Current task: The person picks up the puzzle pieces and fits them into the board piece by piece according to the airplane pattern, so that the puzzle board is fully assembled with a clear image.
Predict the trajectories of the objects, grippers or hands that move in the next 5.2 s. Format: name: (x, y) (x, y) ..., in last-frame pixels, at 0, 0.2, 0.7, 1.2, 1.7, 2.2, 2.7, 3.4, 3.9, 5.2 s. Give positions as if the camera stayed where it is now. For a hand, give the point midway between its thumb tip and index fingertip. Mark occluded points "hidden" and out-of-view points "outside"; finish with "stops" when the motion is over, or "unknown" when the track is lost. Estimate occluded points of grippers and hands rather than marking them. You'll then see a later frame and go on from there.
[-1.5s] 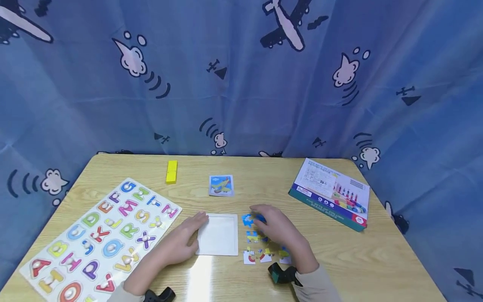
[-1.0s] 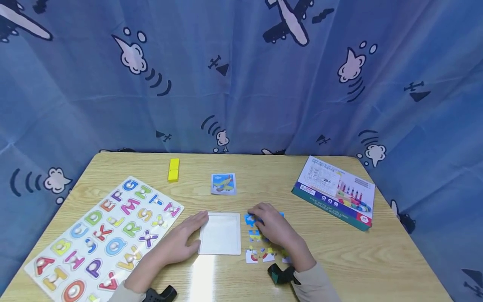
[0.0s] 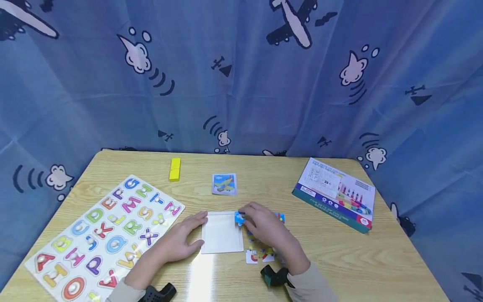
blue sky corner puzzle piece: (239, 219) (228, 219) (213, 220) stops
blue sky edge puzzle piece: (264, 218) (264, 218) (264, 218) (264, 218) (264, 218) (264, 218) (265, 219) (265, 219) (264, 219) (249, 214)
right hand: (249, 217) (238, 215) (223, 217) (220, 218) (219, 219) (221, 217) (251, 209) (275, 215) (274, 218) (258, 211)

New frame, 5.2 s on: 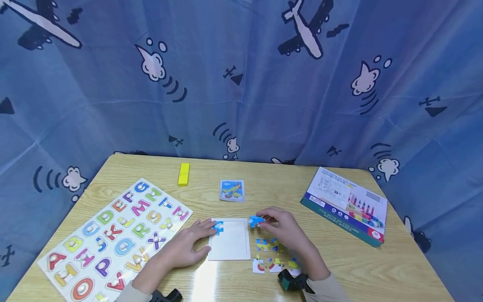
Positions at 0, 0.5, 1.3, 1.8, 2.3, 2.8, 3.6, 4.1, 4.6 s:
blue sky edge puzzle piece: (257, 221) (235, 219) (229, 224) stops
right hand: (265, 219) (244, 217) (238, 223) (238, 224) (238, 225) (238, 225) (239, 224) (260, 215) (297, 219)

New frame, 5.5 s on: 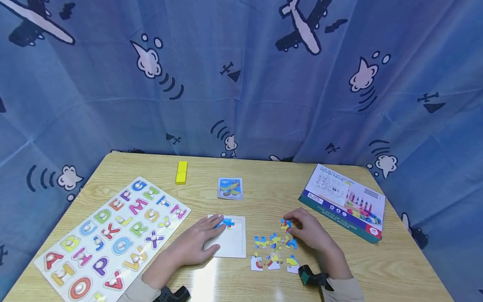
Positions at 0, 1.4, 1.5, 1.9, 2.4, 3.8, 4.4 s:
red, yellow and blue corner puzzle piece: (286, 224) (258, 223) (254, 224) (240, 223) stops
right hand: (293, 222) (265, 223) (262, 223) (248, 220) stops

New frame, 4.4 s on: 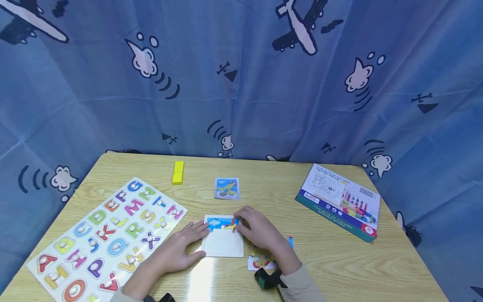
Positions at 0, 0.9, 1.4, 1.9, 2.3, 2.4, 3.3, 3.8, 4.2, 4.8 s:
blue and yellow wing puzzle piece: hidden (257, 242) (256, 240) (256, 237) (242, 236) (235, 235) (213, 233) stops
right hand: (244, 220) (264, 240) (265, 241) (264, 237) (250, 236) (245, 236) (221, 233) (222, 232) (221, 233) (224, 229)

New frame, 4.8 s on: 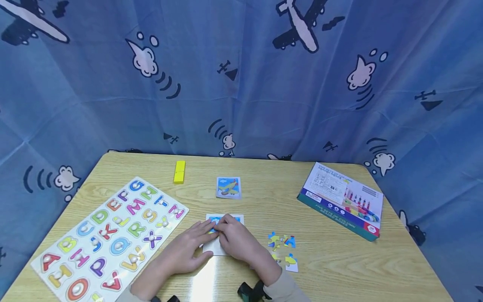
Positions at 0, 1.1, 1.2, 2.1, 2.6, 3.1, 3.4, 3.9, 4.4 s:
yellow airplane body puzzle piece: (275, 240) (273, 238) (273, 239) (271, 237) (265, 234) (247, 232) (233, 232) (225, 234) (223, 234)
right hand: (225, 229) (280, 233) (280, 236) (281, 236) (274, 232) (256, 230) (241, 229) (234, 230) (233, 230)

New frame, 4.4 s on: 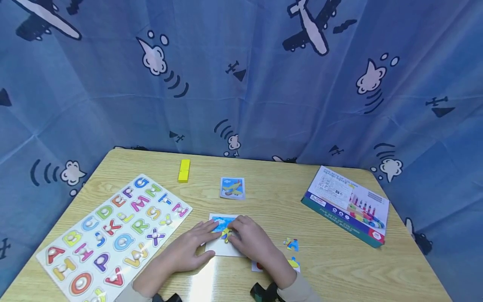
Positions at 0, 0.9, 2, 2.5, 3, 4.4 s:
blue and yellow edge puzzle piece: (293, 244) (293, 244) hidden (293, 244) (293, 244) (241, 232)
right hand: (236, 231) (237, 233) (274, 229) (301, 240) (301, 244) (250, 231)

